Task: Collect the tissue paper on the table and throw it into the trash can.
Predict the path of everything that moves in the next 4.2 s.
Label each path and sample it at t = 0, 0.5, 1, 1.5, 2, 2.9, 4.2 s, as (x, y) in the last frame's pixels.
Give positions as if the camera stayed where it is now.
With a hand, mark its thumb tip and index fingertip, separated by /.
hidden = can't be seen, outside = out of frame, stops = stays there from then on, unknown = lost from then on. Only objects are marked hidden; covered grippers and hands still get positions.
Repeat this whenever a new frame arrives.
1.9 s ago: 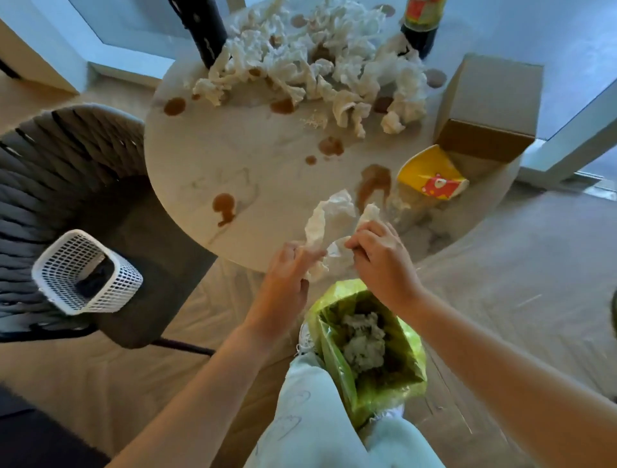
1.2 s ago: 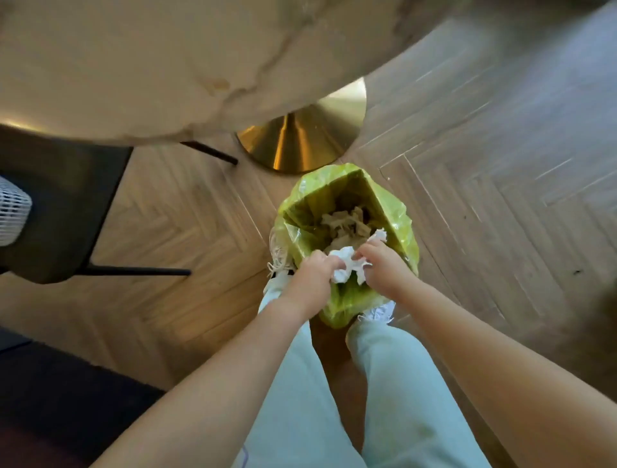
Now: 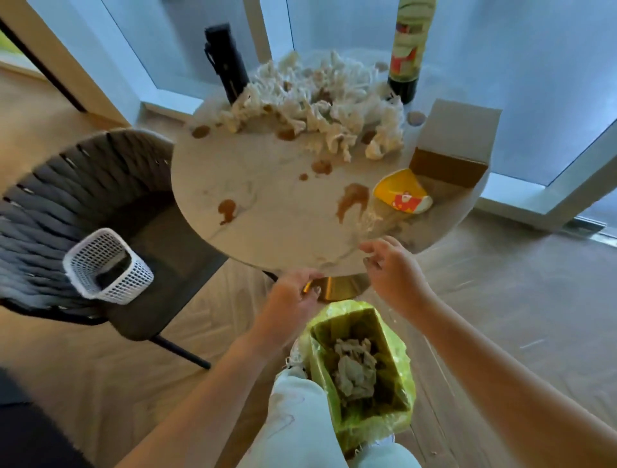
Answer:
stained crumpled tissue: (339, 140) (339, 140) (339, 134) (329, 123) (346, 303) (366, 338) hidden
left hand: (319, 289)/(328, 275) (313, 148)/(313, 131) (327, 137)/(335, 132) (310, 137)/(317, 129) (322, 318)/(326, 301) (344, 344)/(353, 331) (358, 157)/(365, 157)
right hand: (369, 259)/(358, 245) (338, 149)/(343, 137) (353, 145)/(352, 143) (342, 146)/(341, 140) (382, 325)/(381, 322) (402, 355)/(395, 340) (386, 149)/(386, 146)

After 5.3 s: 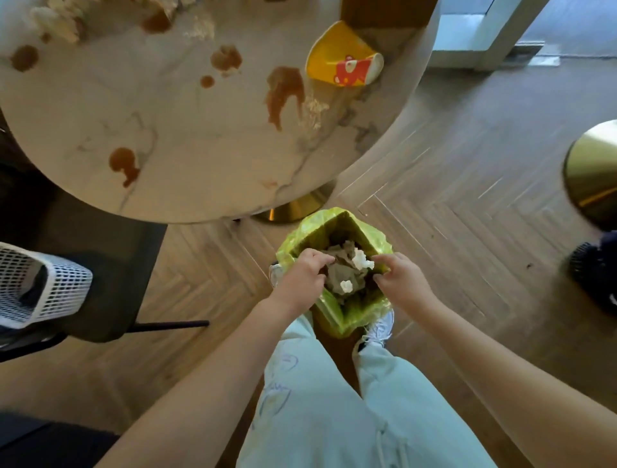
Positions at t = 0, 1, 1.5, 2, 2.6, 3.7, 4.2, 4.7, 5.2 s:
large white tissue: outside outside outside outside (373, 243) hidden hidden hidden hidden
left hand: (320, 270)/(332, 254) (220, 19)/outside outside outside (338, 262)/(344, 252) (345, 234)/(358, 224) (222, 69)/(229, 57) outside outside
right hand: (378, 271)/(370, 254) outside outside outside (379, 266)/(386, 253) (387, 223)/(381, 206) outside outside outside

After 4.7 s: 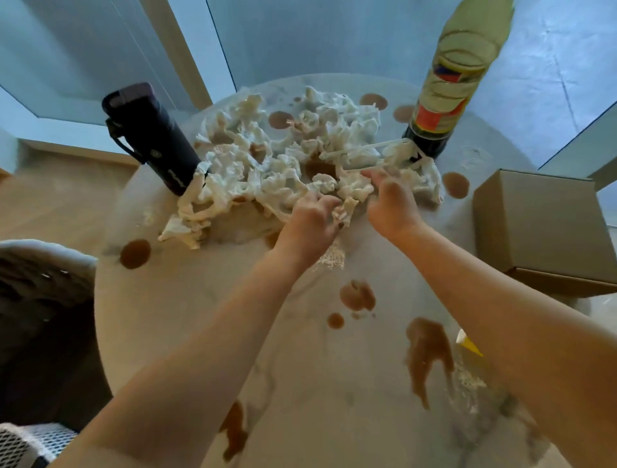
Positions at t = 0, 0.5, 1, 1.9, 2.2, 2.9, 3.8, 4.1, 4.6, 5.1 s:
crumpled white tissue: (352, 191) (364, 183) (457, 364) hidden hidden hidden hidden hidden hidden hidden
long twisted white tissue: (281, 191) (281, 191) hidden hidden hidden (291, 194) (286, 208) (356, 243) outside outside
left hand: (337, 221)/(336, 201) (340, 230)/(345, 210) (446, 437)/(440, 407) outside outside (293, 229)/(288, 208) (260, 198)/(261, 175) (342, 282)/(348, 267) outside outside
right hand: (375, 196)/(365, 168) (382, 190)/(375, 183) (479, 394)/(482, 378) outside outside (336, 223)/(332, 205) (352, 163)/(350, 149) (429, 260)/(427, 241) outside outside

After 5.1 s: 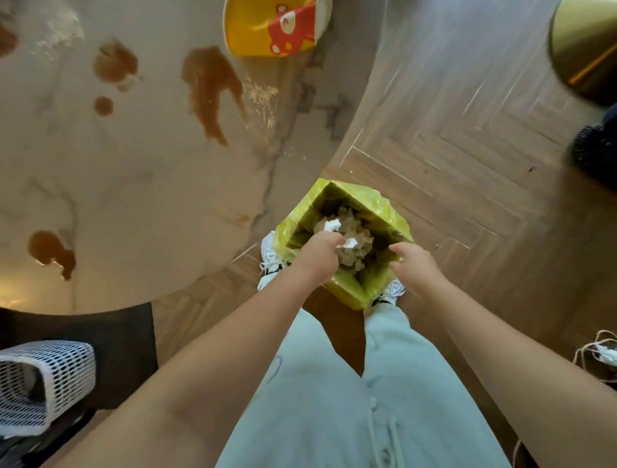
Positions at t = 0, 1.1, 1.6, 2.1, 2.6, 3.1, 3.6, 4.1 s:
small twisted tissue: outside outside outside outside (226, 139) (355, 249) hidden hidden
left hand: (328, 250)/(343, 240) outside outside outside (212, 195)/(203, 173) (341, 263)/(335, 246) (264, 215)/(273, 194) outside
right hand: (393, 259)/(390, 242) outside outside outside (268, 139)/(260, 111) (399, 262)/(400, 235) (328, 171)/(316, 156) outside

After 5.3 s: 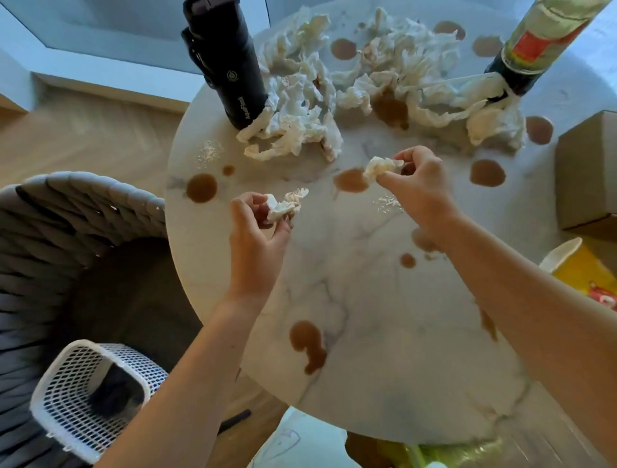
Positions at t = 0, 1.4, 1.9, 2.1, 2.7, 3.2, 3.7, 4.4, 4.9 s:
crumpled white tissue: (289, 130) (289, 130) (289, 130) (289, 130) (293, 127) (288, 131) (307, 122) outside outside
brown-stained twisted tissue: (330, 135) (330, 135) (330, 135) (330, 135) (333, 139) (347, 131) (391, 100) outside outside
left hand: (290, 217)/(265, 200) outside (466, 353)/(481, 335) (372, 252)/(378, 233) (298, 160)/(289, 138) (288, 156)/(279, 162) (305, 157)/(299, 157) outside outside
right hand: (378, 169)/(390, 159) outside (566, 351)/(553, 333) (477, 243)/(469, 230) (325, 144)/(330, 126) (363, 130)/(355, 126) (417, 101)/(415, 85) outside outside

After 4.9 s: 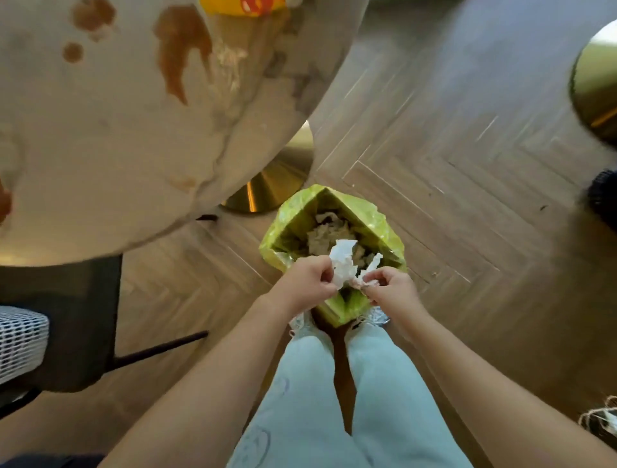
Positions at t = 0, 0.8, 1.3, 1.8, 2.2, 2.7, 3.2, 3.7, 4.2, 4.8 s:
narrow white tissue strip: outside outside outside outside outside outside outside (309, 269) hidden hidden
small stained tissue ball: outside outside outside outside outside outside (106, 145) (346, 292) hidden hidden
left hand: (330, 286)/(326, 284) (302, 281)/(313, 259) outside outside outside outside (5, 202)/outside (301, 284)/(303, 278) (299, 284)/(310, 275) (124, 269)/(145, 239)
right hand: (363, 287)/(361, 281) (349, 275)/(338, 257) (94, 136)/(77, 125) outside outside outside (96, 152)/(82, 132) (341, 294)/(341, 284) (358, 306)/(359, 282) (254, 216)/(245, 184)

